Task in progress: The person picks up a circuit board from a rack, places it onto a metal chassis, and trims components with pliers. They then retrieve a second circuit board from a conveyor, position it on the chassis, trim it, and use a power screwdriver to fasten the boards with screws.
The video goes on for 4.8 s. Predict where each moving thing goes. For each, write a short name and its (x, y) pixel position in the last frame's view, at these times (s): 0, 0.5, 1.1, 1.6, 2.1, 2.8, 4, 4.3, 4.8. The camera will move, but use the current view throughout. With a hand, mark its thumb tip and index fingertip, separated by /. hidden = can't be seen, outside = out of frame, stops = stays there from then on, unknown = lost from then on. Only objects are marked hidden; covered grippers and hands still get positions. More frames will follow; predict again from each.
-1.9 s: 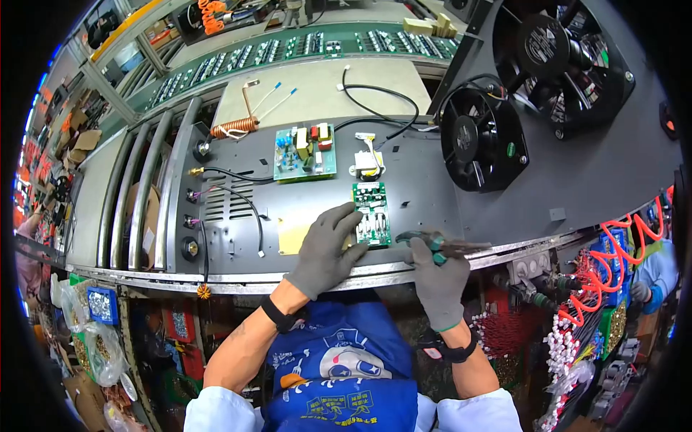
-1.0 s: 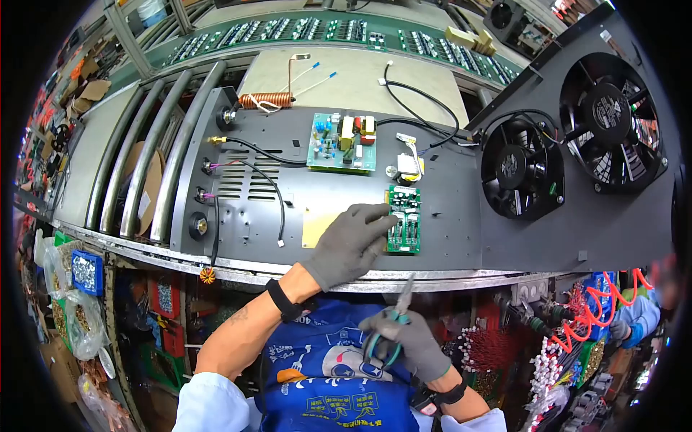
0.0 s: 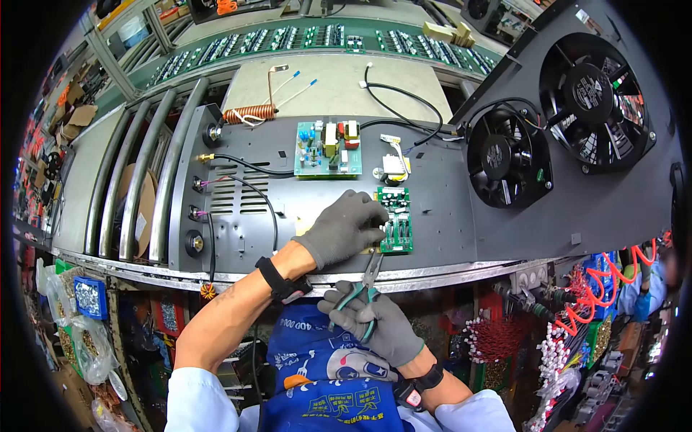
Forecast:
green-handled needle-nose pliers: (365, 294) (363, 289) (367, 282) (422, 286) (411, 272) (452, 269) hidden hidden hidden
left hand: (377, 236)/(381, 220) (379, 238)/(381, 221) (379, 239)/(382, 220) (380, 238)/(381, 221) (380, 238)/(380, 221) (380, 239)/(379, 222) (177, 319)/(173, 311) unknown
right hand: (361, 314)/(340, 286) (359, 283)/(341, 278) (348, 282)/(342, 286) (387, 294)/(392, 282) (388, 269)/(395, 254) (428, 259)/(433, 253) (392, 276)/(404, 270) unknown

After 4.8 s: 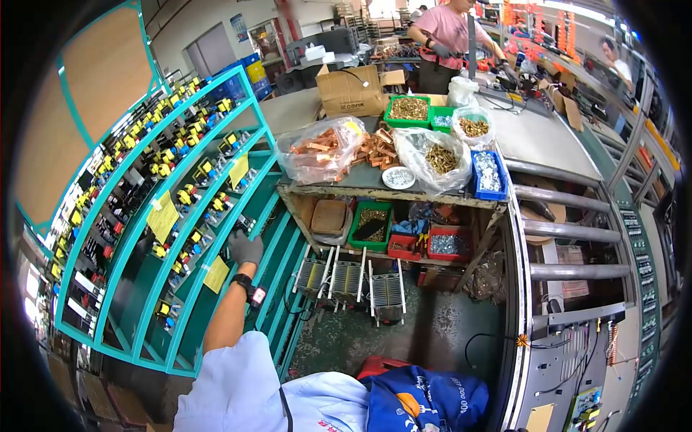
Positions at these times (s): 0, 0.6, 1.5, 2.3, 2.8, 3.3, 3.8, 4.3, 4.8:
green circuit board with red capacitors: hidden hidden (555, 403) outside outside outside outside (546, 427) (545, 424)
left hand: (252, 237)/(238, 233) (250, 220)/(241, 225) (536, 395)/(554, 395) (551, 431)/outside (549, 430)/outside (547, 428)/outside (545, 430)/outside (553, 403)/(554, 398) (548, 406)/(544, 398)
right hand: (519, 431)/(519, 430) outside outside outside outside outside outside outside (536, 418)/(543, 419)

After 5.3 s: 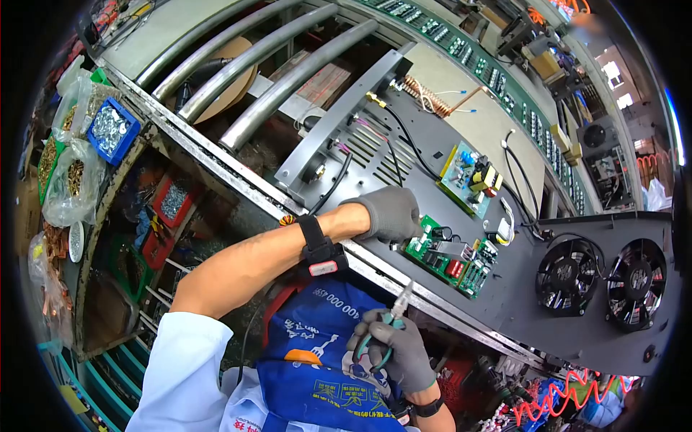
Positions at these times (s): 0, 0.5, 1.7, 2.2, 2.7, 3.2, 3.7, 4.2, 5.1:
green-handled needle-nose pliers: (391, 321) (374, 288) (385, 277) (415, 292) (417, 293) (391, 286) (383, 296) (506, 231) (462, 213)
green circuit board with red capacitors: (438, 251) (439, 253) (445, 252) (453, 257) (453, 256) (449, 253) (445, 252) (448, 251) (454, 245)
left hand: (416, 235)/(405, 236) (418, 234)/(389, 220) (419, 235)/(391, 221) (419, 240)/(390, 232) (414, 237)/(390, 231) (414, 237)/(390, 223) (425, 227)/(398, 237) stops
right hand: (379, 325)/(369, 312) (369, 293)/(355, 273) (386, 269)/(369, 269) (412, 294)/(397, 304) (407, 296)/(402, 310) (384, 284)/(369, 285) (379, 297)/(356, 300) (498, 247)/(500, 239) (480, 208)/(480, 198)

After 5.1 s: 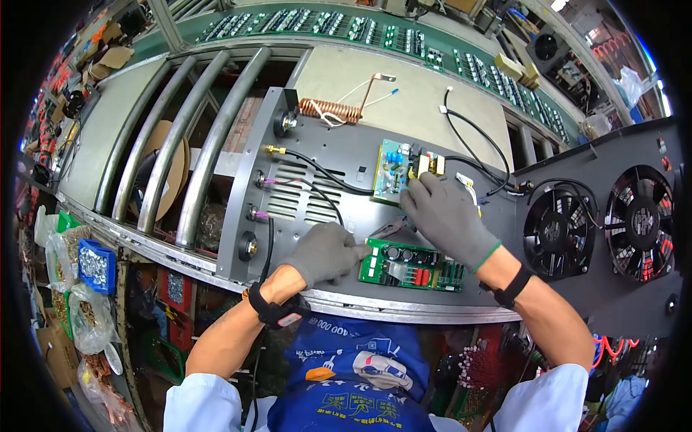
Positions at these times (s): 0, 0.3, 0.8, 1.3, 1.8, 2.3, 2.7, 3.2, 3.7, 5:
green-handled needle-nose pliers: (402, 224) (388, 220) (378, 222) (389, 229) (428, 241) (335, 284) (330, 283) (334, 285) (347, 283) (352, 338)
green circuit board with red capacitors: (399, 265) (396, 266) (389, 266) (401, 268) (388, 268) (378, 272) (389, 272) (400, 270) stops
left hand: (368, 248)/(348, 268) (367, 250)/(347, 266) (368, 251)/(343, 268) (369, 249)/(348, 266) (364, 254)/(349, 267) (339, 227)/(341, 236) (363, 252)/(336, 243) (369, 256)/(333, 250) (363, 250)/(339, 251) (355, 255)/(339, 243)
right hand: (420, 210)/(417, 199) (402, 199)/(399, 191) (380, 195)/(390, 188) (410, 207)/(415, 204) (422, 281)/(419, 271) (335, 291)/(318, 284) (338, 275)/(319, 271) (330, 273)/(319, 274) (336, 279)/(323, 286) (353, 365)/(339, 360)

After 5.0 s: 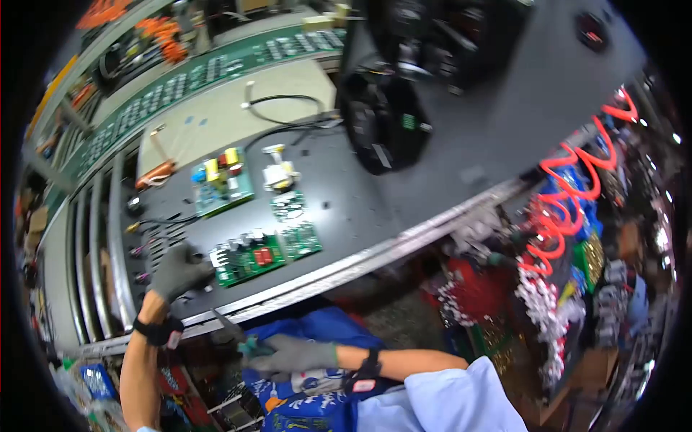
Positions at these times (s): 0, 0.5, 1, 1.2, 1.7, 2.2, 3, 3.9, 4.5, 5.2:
green-handled needle-nose pliers: (244, 340) (464, 290) (449, 272) hidden hidden hidden hidden hidden hidden hidden
pneumatic screwdriver with orange hose: (164, 44) (164, 44) (164, 44) (164, 44) (164, 44) (184, 15) (115, 71) (247, 245) (296, 224) (359, 241)
small round white dish of screws: outside outside outside outside outside outside outside (162, 422) (185, 379) (293, 300)
left hand: (210, 269)/(200, 267) (212, 282)/(200, 268) (214, 282)/(200, 271) (214, 281)/(197, 270) (216, 284)/(197, 274) (204, 281)/(190, 282) (156, 325)/(147, 322) outside (206, 385)/(166, 372) (315, 317)/(282, 283)
right hand: (253, 364)/(252, 365) (464, 284)/(461, 286) (450, 266)/(457, 266) (413, 298)/(417, 292) (135, 140)/(152, 136) (182, 31)/(201, 23) (115, 50)/(119, 32) (289, 220)/(273, 223) (291, 228)/(296, 213) (322, 249)/(331, 225)

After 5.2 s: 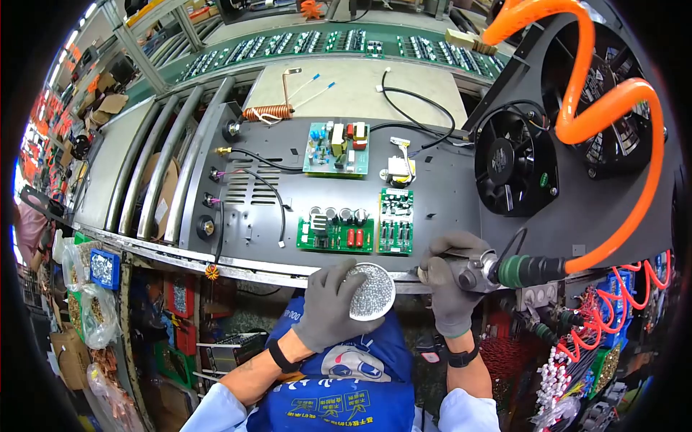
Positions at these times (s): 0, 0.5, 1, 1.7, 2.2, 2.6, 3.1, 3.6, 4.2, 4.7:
pneumatic screwdriver with orange hose: (487, 271) (457, 285) (406, 284) (352, 258) (358, 251) (450, 245) (445, 233) (417, 278) (348, 263) (398, 247)
small round white dish of screws: (368, 292) (356, 287) (348, 288) (348, 286) (348, 285) (345, 285) (351, 282) (344, 288) (341, 289) (338, 287)
right hand: (426, 259)/(445, 241) (419, 268)/(441, 249) (386, 264)/(411, 238) (360, 257)/(376, 233) (358, 252)/(375, 232) (429, 231)/(452, 208) (423, 229)/(444, 208) (400, 255)/(421, 227) (354, 257)/(369, 233) (392, 234)/(418, 207)

